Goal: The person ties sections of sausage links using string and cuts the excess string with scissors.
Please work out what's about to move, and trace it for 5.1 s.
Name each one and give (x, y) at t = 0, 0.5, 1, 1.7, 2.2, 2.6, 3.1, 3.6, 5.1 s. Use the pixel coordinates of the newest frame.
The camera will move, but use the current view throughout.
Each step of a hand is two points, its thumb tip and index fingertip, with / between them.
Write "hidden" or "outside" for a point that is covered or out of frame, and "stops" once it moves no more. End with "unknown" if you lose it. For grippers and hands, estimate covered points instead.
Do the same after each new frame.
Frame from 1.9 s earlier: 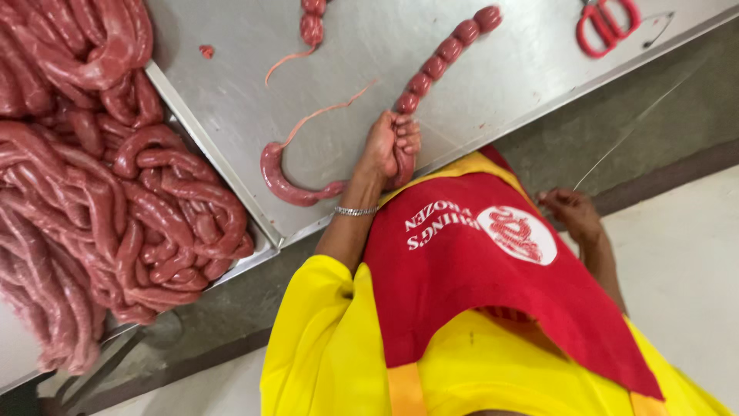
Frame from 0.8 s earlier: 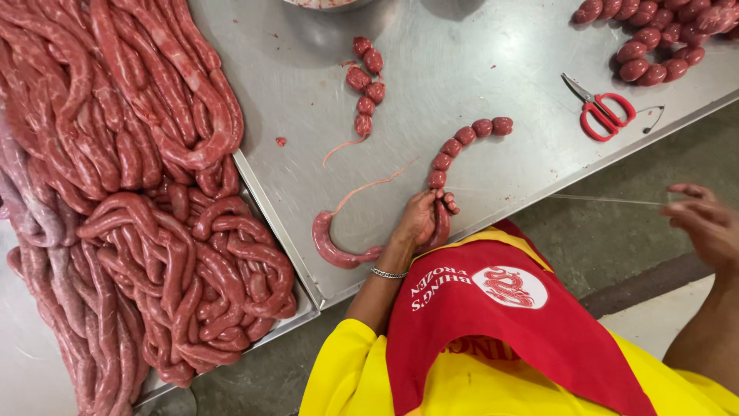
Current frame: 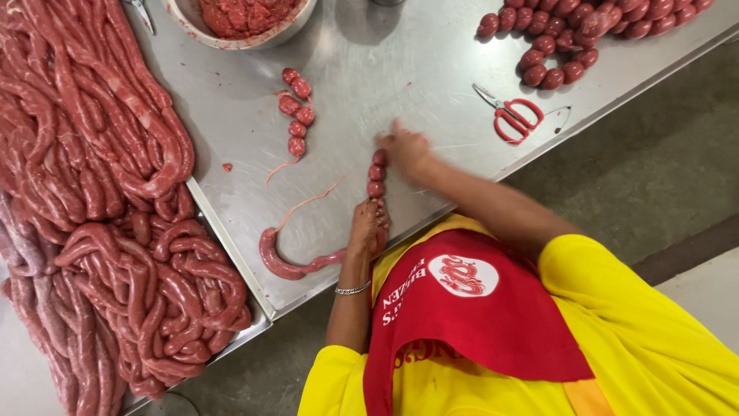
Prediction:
partly tied sausage strand: (375, 191) (380, 187) (376, 188) (392, 187) (385, 181) (385, 182) (384, 174) (389, 161) (398, 171)
thin white string: (443, 187) (410, 185) (503, 191) (504, 177) (505, 163) (510, 201) (497, 191) (470, 169) (584, 101)
left hand: (376, 197)/(380, 206) (382, 197)/(384, 203) (374, 195)/(376, 202) (389, 193)/(395, 202) (386, 188)/(391, 196) (384, 189)/(390, 197) (375, 184)/(400, 185) (386, 169)/(405, 171) (406, 189)/(410, 179)
right hand: (400, 156)/(384, 133) (521, 188)/(515, 188) (558, 203)/(572, 211) (416, 145)/(404, 129) (651, 127)/(644, 141) (590, 207)/(600, 208) (460, 131)/(455, 99) (428, 212)/(380, 231) (413, 164)/(383, 146)

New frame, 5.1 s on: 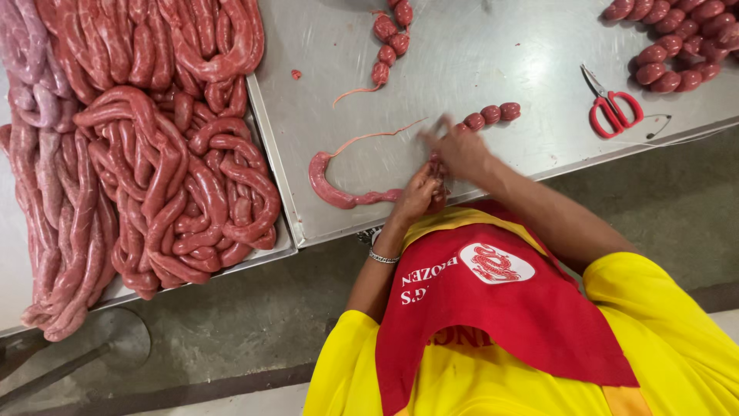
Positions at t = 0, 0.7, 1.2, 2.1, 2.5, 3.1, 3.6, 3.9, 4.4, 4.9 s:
partly tied sausage strand: (436, 162) (443, 152) (436, 146) (443, 162) (459, 159) (462, 152) (476, 142) (477, 140) (479, 148) (482, 146)
thin white string: (670, 142) (622, 169) (545, 224) (494, 169) stops
left hand: (438, 181)/(445, 173) (450, 170)/(455, 173) (442, 158)/(446, 162) (415, 216)/(405, 208) (419, 204)/(408, 205) (421, 211)/(407, 204) (357, 186)/(346, 182) (360, 206)/(351, 203) (376, 200)/(379, 204) (340, 199)/(352, 208)
right hand: (452, 160)/(428, 132) (621, 214)/(609, 202) (603, 246)/(598, 251) (512, 159)/(533, 121) (524, 99)/(522, 78) (424, 205)/(430, 199) (396, 197)/(375, 165) (383, 199)/(383, 193) (391, 192)/(393, 186) (381, 191)/(366, 169)

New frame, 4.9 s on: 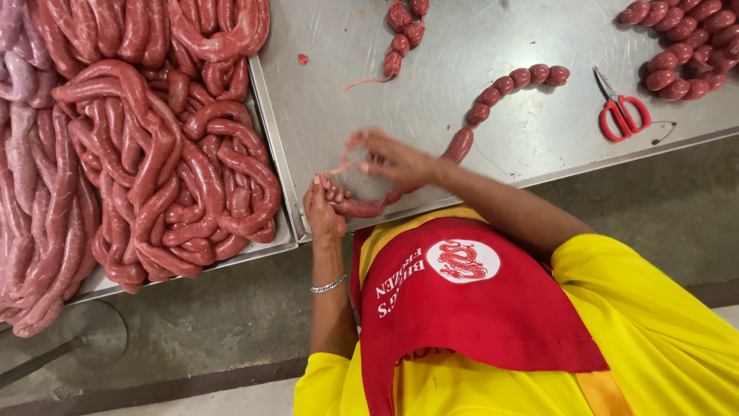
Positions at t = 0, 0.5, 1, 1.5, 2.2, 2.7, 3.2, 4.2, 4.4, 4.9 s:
partly tied sausage strand: (466, 131) (461, 129) (458, 130) (451, 133) (447, 126) (447, 123) (444, 150) (450, 131) (448, 135) (441, 146)
left hand: (316, 177)/(329, 187) (306, 190)/(323, 198) (285, 199)/(303, 205) (270, 198)/(286, 206) (354, 188)/(361, 193) (359, 187)/(362, 201) (375, 180)/(381, 194) (329, 174)/(346, 191) (319, 178)/(335, 189) (269, 180)/(271, 176)
right hand: (362, 170)/(348, 146) (353, 223)/(357, 207) (367, 214)/(373, 205) (383, 205)/(387, 197) (357, 195)/(336, 172) (393, 180)/(396, 170) (427, 116)/(431, 111) (376, 212)/(383, 197) (386, 208)/(382, 184) (523, 165)/(526, 159)

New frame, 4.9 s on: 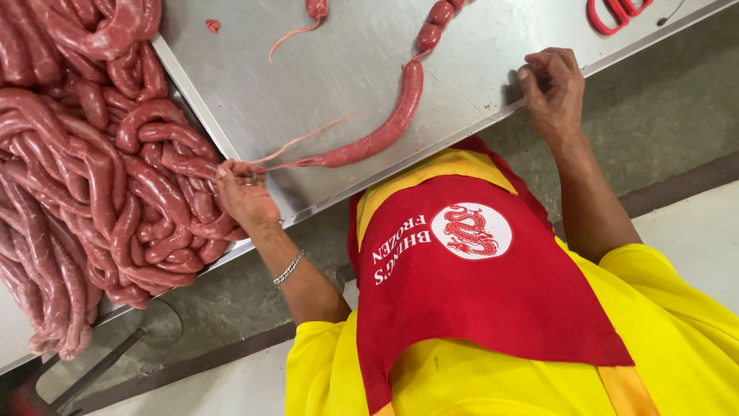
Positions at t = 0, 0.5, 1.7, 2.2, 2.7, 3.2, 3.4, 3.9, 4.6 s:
partly tied sausage strand: (413, 67) (409, 85) (403, 87) (384, 87) (388, 87) (381, 83) (370, 76) (370, 78) (368, 67)
thin white string: (462, 98) (458, 90) hidden (546, 101) (472, 155) (420, 132) (372, 111) (414, 134) hidden
left hand: (230, 168)/(232, 162) (383, 165)/(364, 156) (400, 107)/(403, 115) (382, 100)/(392, 118) (369, 102)/(388, 112) (375, 112)/(384, 119) (365, 105)/(376, 128) (354, 111)/(366, 123) (360, 110)/(366, 119)
right hand: (519, 69)/(522, 59) (478, 113)/(478, 110) unknown

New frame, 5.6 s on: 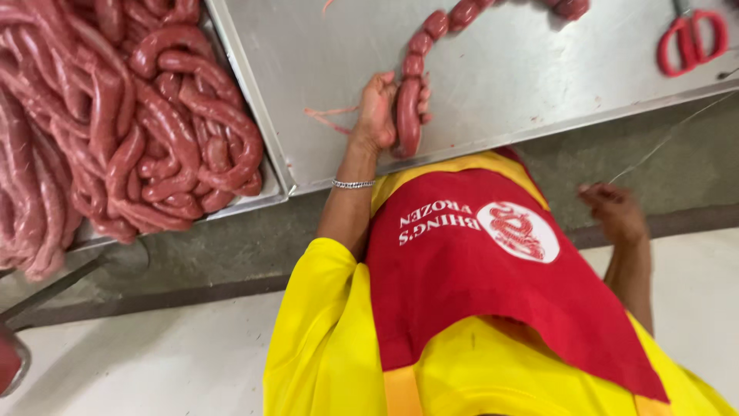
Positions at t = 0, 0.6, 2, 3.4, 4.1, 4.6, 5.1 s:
partly tied sausage strand: (435, 25) (439, 27) (445, 24) (428, 40) (428, 46) (438, 43) (433, 36)
thin white string: (641, 161) hidden (500, 147) (677, 69) (462, 106) (457, 110) (437, 110)
left hand: (388, 72)/(417, 81) (392, 85)/(408, 105) (401, 93)/(411, 106) (409, 88)/(420, 100) (399, 91)/(422, 103) (404, 96)/(423, 107) (388, 98)/(408, 106)
right hand: (584, 183)/(586, 190) outside (565, 186)/(564, 184) (429, 51)/(404, 25) (485, 127)/(489, 99) (487, 125)/(492, 97) (467, 123)/(462, 95)

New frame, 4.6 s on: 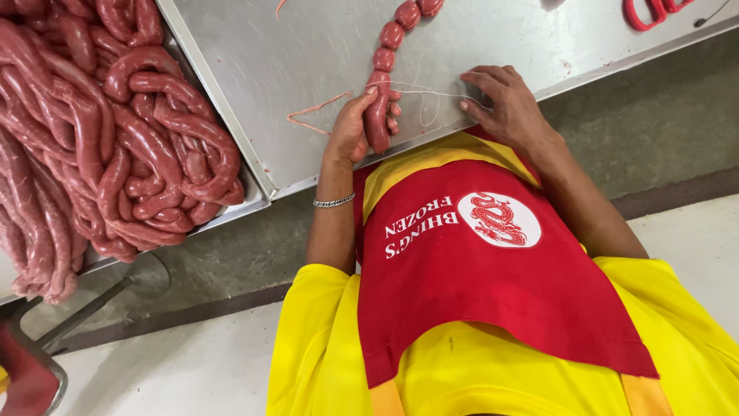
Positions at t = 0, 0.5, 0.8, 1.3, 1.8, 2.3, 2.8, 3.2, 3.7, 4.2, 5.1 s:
partly tied sausage strand: (398, 28) (393, 22) (384, 24) (389, 18) (434, 23) (434, 23) (402, 22) (389, 19) (386, 36) (385, 41) (405, 46)
thin white string: (430, 95) (408, 98) (387, 97) (387, 75) (452, 64) (460, 53) (445, 82) (441, 87) (445, 86) (453, 90) (452, 82)
left hand: (372, 89)/(394, 97) (355, 92)/(379, 98) (348, 92)/(371, 96) (358, 89)/(380, 97) (418, 77)/(437, 87) (416, 85)/(434, 92) (393, 80)/(403, 90) (386, 79)/(396, 87) (381, 75)/(391, 92) (382, 74)/(392, 92) (391, 108)/(387, 107)
right hand: (463, 106)/(465, 76) (440, 107)/(432, 79) (403, 108)/(392, 81) (405, 71)/(409, 66) (463, 58)/(463, 55) (482, 30)/(487, 34) (483, 99)/(482, 92) (491, 102)/(491, 84) (505, 104)/(505, 101) (515, 109)/(517, 105) (461, 18)/(465, 21)

